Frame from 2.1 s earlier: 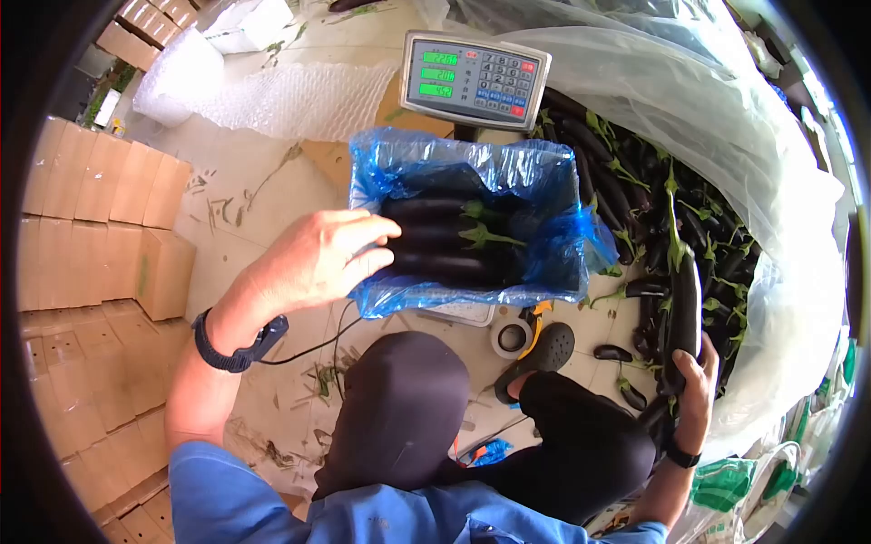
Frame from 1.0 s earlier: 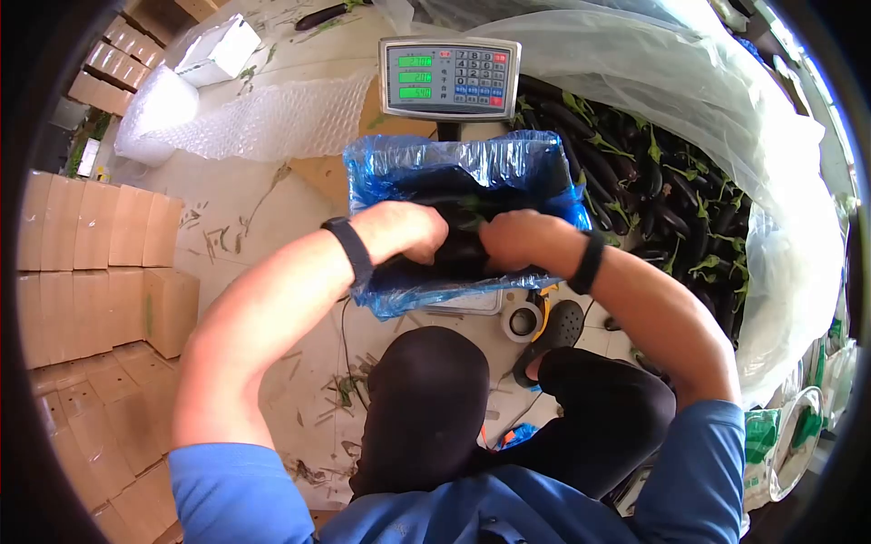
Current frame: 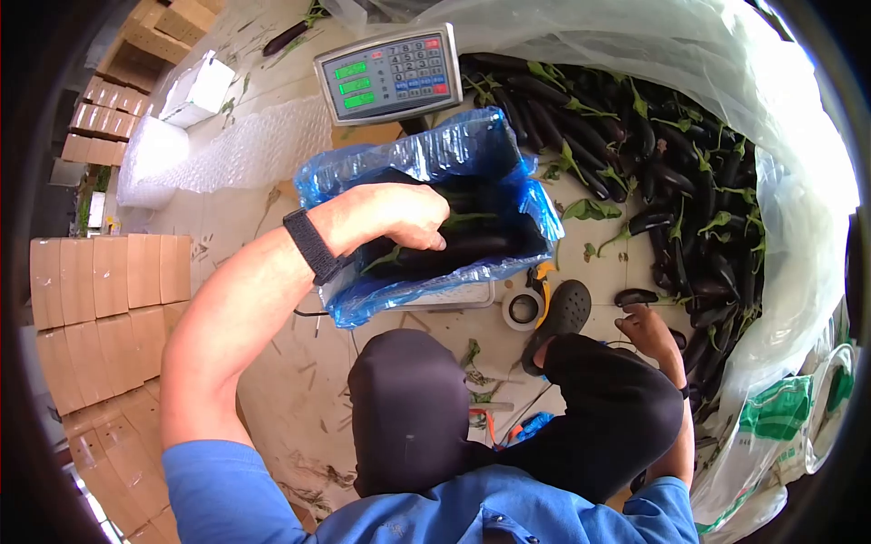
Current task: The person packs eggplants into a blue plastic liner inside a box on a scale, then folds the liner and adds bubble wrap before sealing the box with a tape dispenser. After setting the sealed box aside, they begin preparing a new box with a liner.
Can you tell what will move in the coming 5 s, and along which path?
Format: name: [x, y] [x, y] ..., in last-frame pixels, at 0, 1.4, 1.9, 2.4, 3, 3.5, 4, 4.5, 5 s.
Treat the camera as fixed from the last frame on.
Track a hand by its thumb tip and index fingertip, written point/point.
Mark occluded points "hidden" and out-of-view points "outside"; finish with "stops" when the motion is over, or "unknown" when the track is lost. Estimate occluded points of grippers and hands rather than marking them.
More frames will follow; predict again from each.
slender dark eggplant: hidden [651, 207] [648, 172] [643, 184] stops
large glossy eggplant: hidden hidden hidden [686, 226] [687, 221] [627, 249] [434, 199] [435, 195] [442, 194]
left hand: [438, 246]/[422, 228] [632, 127]/[656, 90] [448, 143]/[447, 105] [408, 156]/[403, 128] [381, 191]/[385, 165] [485, 206]/[593, 166] [397, 225]/[390, 191] [383, 222]/[365, 208] [409, 233]/[403, 206]
right hand: [619, 322]/[627, 309] [646, 236]/[641, 231] [632, 188]/[643, 202] [682, 203]/[693, 199] [705, 198]/[683, 196] [613, 273]/[595, 215] [666, 217]/[654, 215] [636, 241]/[630, 241] [671, 272]/[666, 272]

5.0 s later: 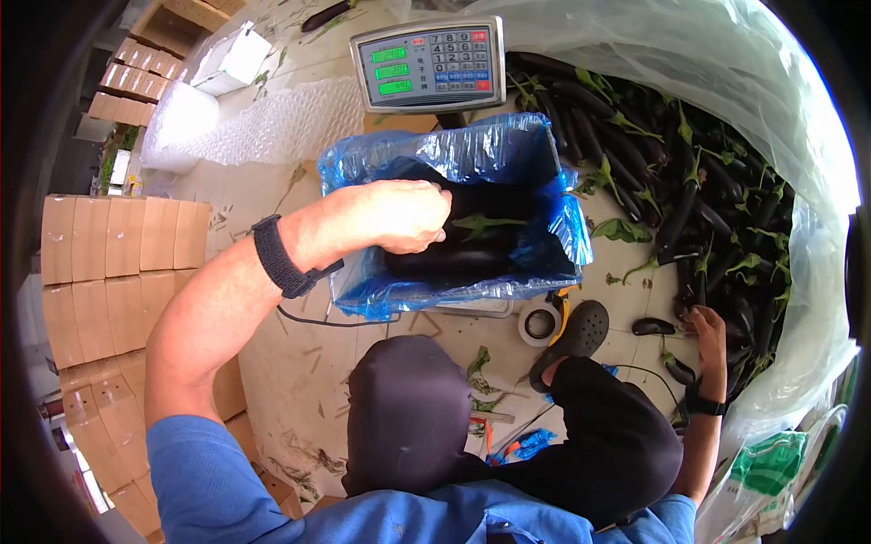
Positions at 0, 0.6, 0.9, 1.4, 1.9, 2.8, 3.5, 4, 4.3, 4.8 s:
large glossy eggplant: [474, 201] [469, 232] [480, 228] [690, 252] [683, 245] [709, 215] [701, 219] hidden hidden hidden
short dark eggplant: hidden [770, 327] [767, 324] [739, 316] [661, 257] hidden hidden hidden hidden hidden
thick dark eggplant: hidden [623, 150] [623, 150] [623, 150] [623, 150] [623, 150] [623, 153] [678, 173] [759, 281] [425, 232]
left hand: [433, 239]/[431, 208] [464, 225]/[473, 188] [375, 224]/[403, 169] [688, 306]/[668, 279] [667, 308]/[642, 284] [320, 210]/[314, 181] [311, 209]/[308, 190] [300, 226]/[294, 200] [296, 244]/[289, 210] [326, 251]/[316, 201]
right hand: [695, 311]/[690, 309] [749, 335]/[758, 339] [756, 341]/[763, 345] [731, 348]/[715, 334] [646, 286]/[637, 282] [684, 238]/[687, 223] [634, 173]/[643, 176] [688, 205]/[708, 178] [770, 349]/[801, 314] [462, 247]/[394, 199]

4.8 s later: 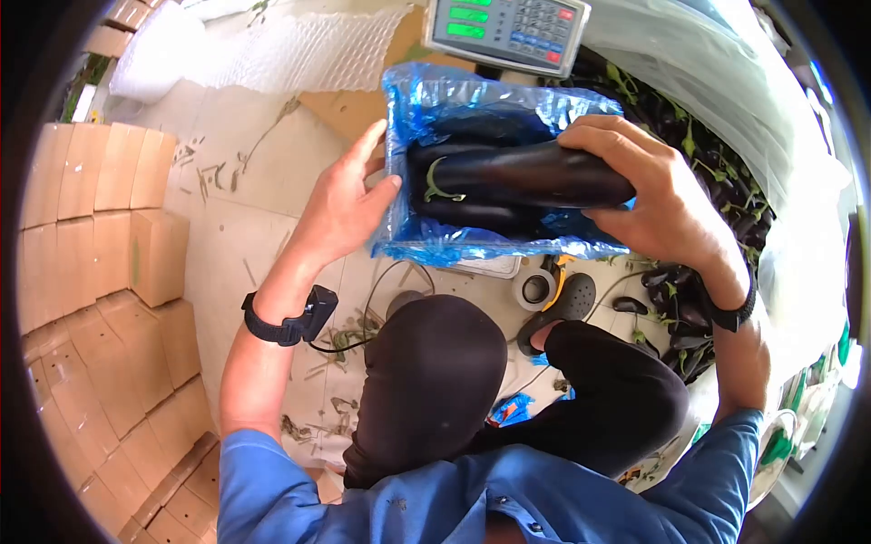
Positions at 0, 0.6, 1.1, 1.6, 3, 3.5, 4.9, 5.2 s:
thick dark eggplant: [531, 177] [508, 175] [496, 198] [509, 201] hidden hidden hidden hidden
blue plastic liner: [501, 163] [501, 163] [501, 163] [501, 163] [525, 146] [523, 133] [500, 175] [500, 175]
left hand: [393, 177]/[388, 118] [391, 186]/[388, 128] [400, 184]/[395, 129] [375, 219]/[377, 190] [490, 134]/[501, 116] [417, 93]/[415, 83] [347, 75]/[361, 85] [382, 111]/[364, 112]
right hand: [603, 200]/[573, 137] [580, 196]/[577, 157] [545, 212]/[534, 190] [673, 174]/[670, 159] [619, 120]/[602, 102] [651, 123]/[639, 109] [664, 222]/[640, 172] [658, 173]/[653, 157]

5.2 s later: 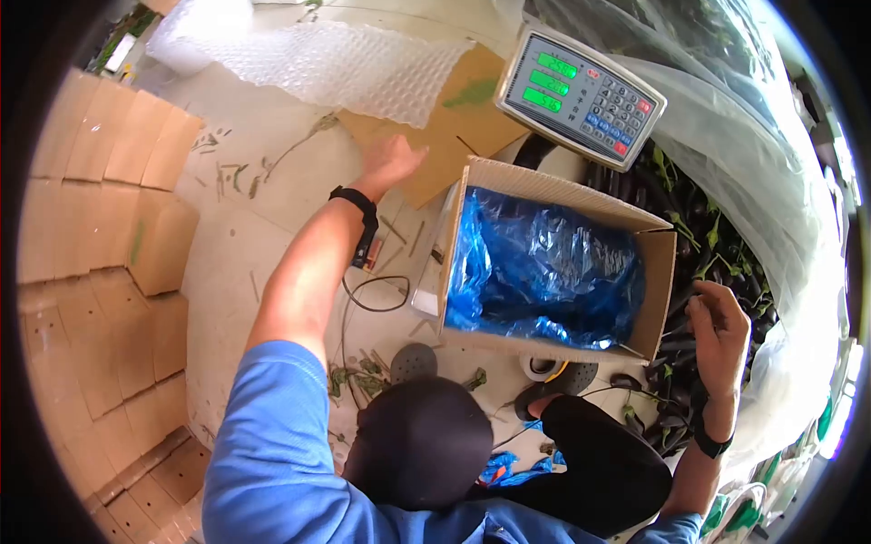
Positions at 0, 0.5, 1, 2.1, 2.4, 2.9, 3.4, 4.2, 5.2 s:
cardboard box: [555, 261] [555, 261] [555, 261] [555, 261] [555, 261] [555, 261] [554, 274] [550, 270] [546, 276]
long bubble wrap roll: [320, 61] [323, 52] [176, 206] [213, 140] [289, 102] stops
bubble wrap piece: hidden hidden hidden [596, 277] [714, 310] [565, 283] [569, 256] [551, 236] [568, 267]
left hand: [430, 160]/[410, 155] [406, 114]/[398, 109] [370, 360]/[365, 358] [177, 190]/[181, 189] [265, 245]/[236, 155] [516, 295]/[523, 227] [529, 336]/[530, 317] [553, 295]/[571, 275] [550, 259]/[576, 241]
right hand: [697, 304]/[697, 286] [705, 279]/[705, 269] [392, 105]/[444, 100] [756, 258]/[751, 250] [721, 461]/[729, 465] [608, 261]/[617, 260] [551, 247]/[557, 235] [605, 299]/[590, 284] [561, 309]/[594, 288]

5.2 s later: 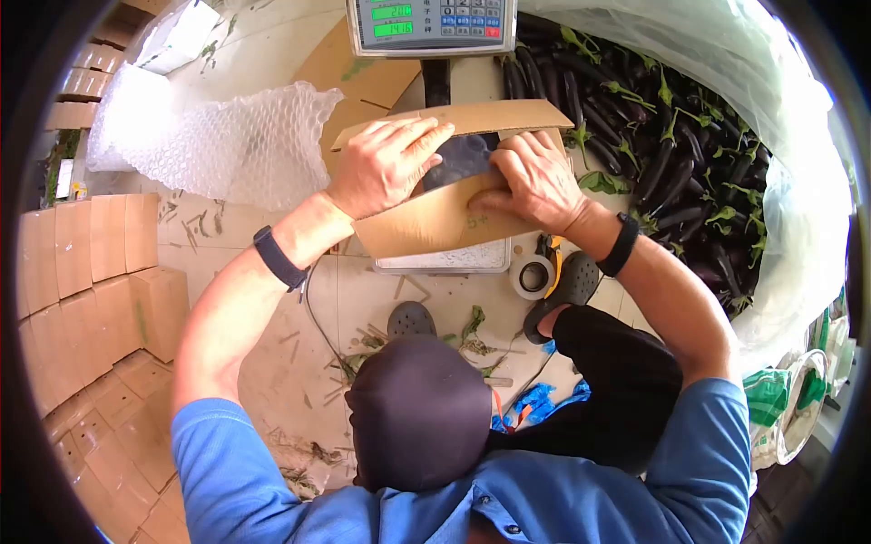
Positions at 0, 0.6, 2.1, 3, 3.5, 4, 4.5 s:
yellow tape dispenser: [538, 269] [538, 269] [602, 141] [500, 180] [508, 180] [498, 190] [491, 189]
left hand: [438, 158]/[453, 129] [439, 175]/[417, 128] [451, 176]/[415, 117] [443, 149]/[420, 120] [419, 157]/[450, 179] [439, 167]/[455, 170] [428, 160]/[429, 165]
right hand: [480, 205]/[507, 170] [565, 242]/[571, 237] [600, 161]/[595, 144] [525, 196]/[524, 165] [529, 203]/[548, 151] [527, 205]/[548, 156] [523, 207]/[545, 158]

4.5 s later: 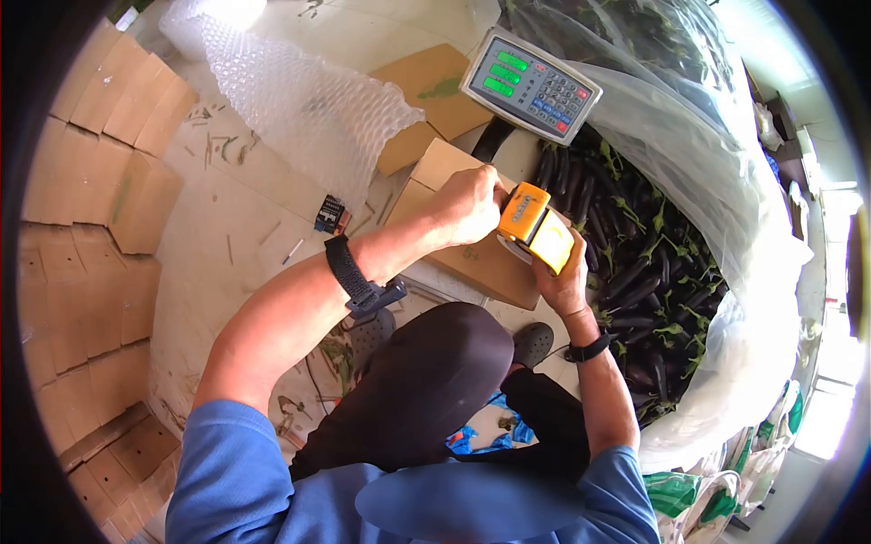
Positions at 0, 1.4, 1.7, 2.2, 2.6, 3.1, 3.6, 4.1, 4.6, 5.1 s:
cardboard box: [470, 224] [470, 224] [470, 224] [470, 224] [470, 224] [476, 223] [481, 227] [484, 231] [510, 247] [485, 229]
yellow tape dispenser: [533, 228] [490, 213] [466, 204] [464, 203] [469, 201] [563, 239] [602, 285] [566, 279] [556, 282] [607, 274]
left hand: [500, 191]/[493, 196] [363, 143]/[363, 148] [354, 153]/[355, 157] [400, 197]/[398, 202] [405, 164]/[429, 171] [419, 221]/[439, 158] [417, 223]/[455, 163] [556, 290]/[581, 251] [556, 284]/[581, 253] [460, 169]/[452, 137]
right hand: [535, 256]/[565, 227] [532, 246]/[543, 206] [521, 234]/[526, 193] [521, 231]/[525, 193] [519, 233]/[525, 197] [602, 272]/[606, 243] [619, 312]/[627, 290] [549, 288]/[566, 266] [543, 285]/[548, 270] [593, 280]/[593, 278]

